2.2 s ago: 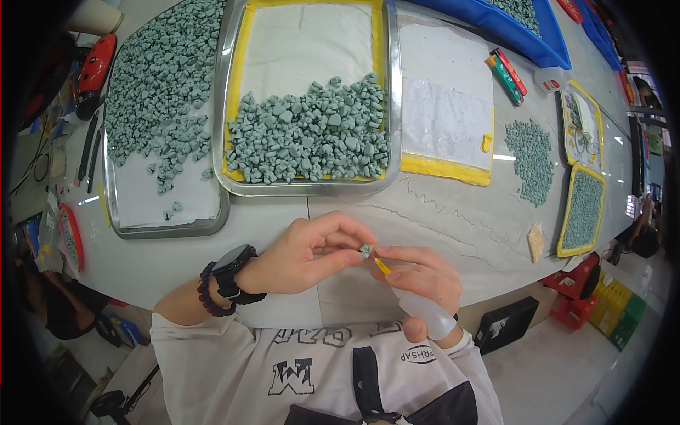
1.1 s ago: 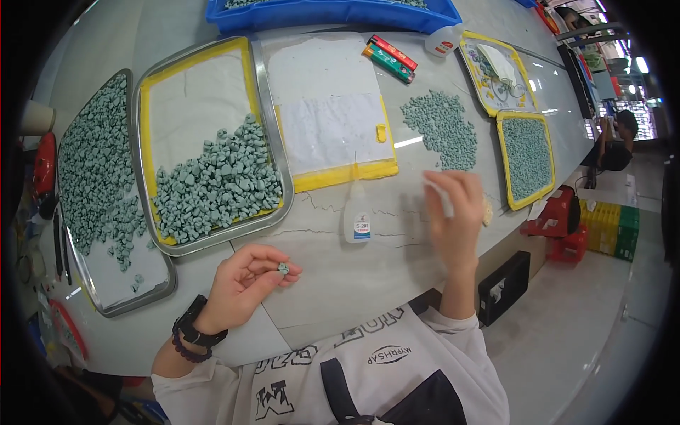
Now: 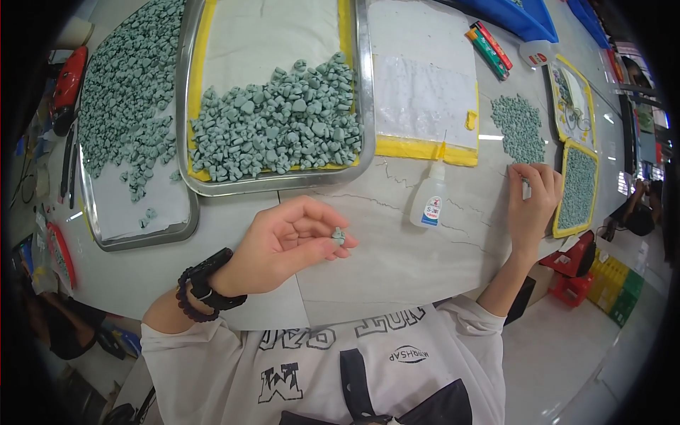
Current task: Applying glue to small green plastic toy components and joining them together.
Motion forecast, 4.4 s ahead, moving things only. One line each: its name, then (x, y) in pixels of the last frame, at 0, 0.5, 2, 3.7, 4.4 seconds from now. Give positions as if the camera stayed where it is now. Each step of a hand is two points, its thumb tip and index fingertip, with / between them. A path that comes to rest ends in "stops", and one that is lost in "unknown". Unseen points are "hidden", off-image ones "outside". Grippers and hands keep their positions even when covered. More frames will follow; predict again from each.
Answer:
small green plastic toy body: (338, 236) (345, 243) (337, 249) (342, 247) (353, 255)
left hand: (325, 246)/(340, 225) (330, 255)/(341, 230) (324, 257)/(331, 241) (333, 256)/(341, 239) (334, 269)/(342, 253)
right hand: (518, 173)/(519, 170) (371, 252)/(368, 243) (358, 257)/(355, 243) unknown

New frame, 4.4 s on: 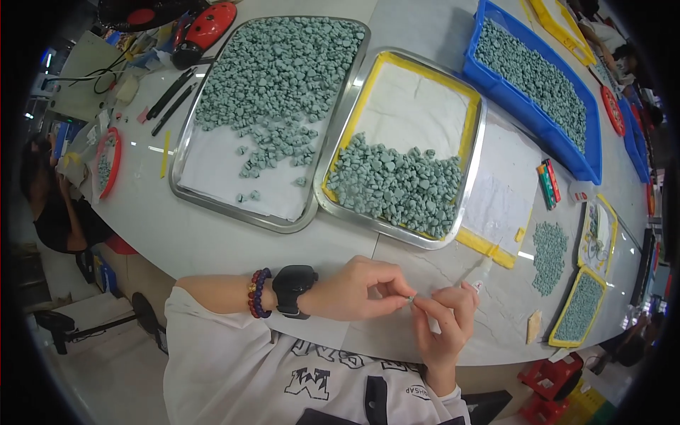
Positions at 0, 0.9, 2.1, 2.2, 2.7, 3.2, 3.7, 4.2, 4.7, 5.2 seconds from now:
small green plastic toy body: (411, 300) (282, 132) hidden hidden hidden hidden hidden hidden hidden hidden
tiny green plastic part: (412, 301) (283, 133) hidden hidden hidden hidden hidden hidden hidden hidden
left hand: (396, 304)/(407, 294) (285, 148)/(278, 126) (294, 190)/(306, 174) (299, 172)/(309, 154) (325, 119)/(340, 80) (291, 78)/(287, 41) (284, 122)/(287, 62) (300, 79)/(296, 44) (346, 101)/(361, 71) (347, 75)/(357, 49)
right hand: (415, 310)/(419, 301) (436, 320)/(432, 304) (433, 312)/(431, 307) (433, 310)/(432, 305) (437, 305)/(434, 301) (433, 305)/(429, 302) (431, 303)/(428, 300) (431, 302)/(427, 299) (431, 305)/(427, 301) (433, 308)/(429, 304)

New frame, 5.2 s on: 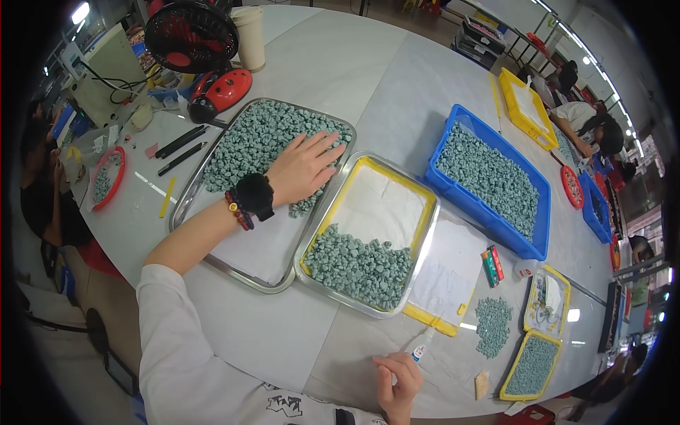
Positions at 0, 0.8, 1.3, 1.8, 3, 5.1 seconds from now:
left hand: (330, 169)/(342, 147) (305, 129)/(303, 107) (313, 124)/(311, 104) (323, 138)/(319, 113) (282, 116)/(276, 99) (286, 158)/(275, 123)

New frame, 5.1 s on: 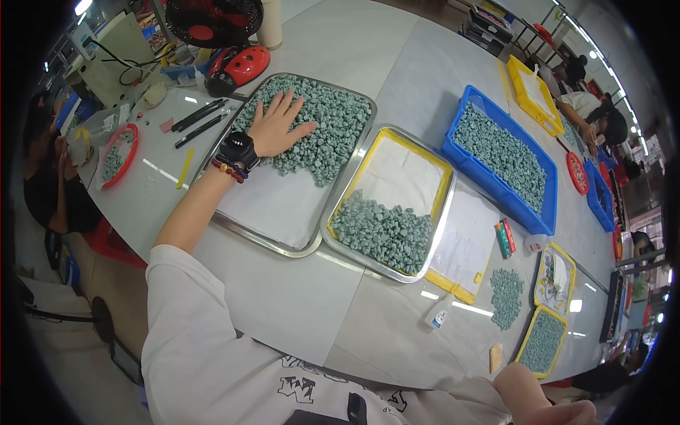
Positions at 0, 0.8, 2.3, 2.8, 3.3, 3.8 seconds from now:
left hand: (314, 129)/(302, 96) (291, 118)/(271, 87) (233, 120)/(246, 103) (235, 118)/(246, 102) (237, 120)/(246, 100) (241, 118)/(252, 100)

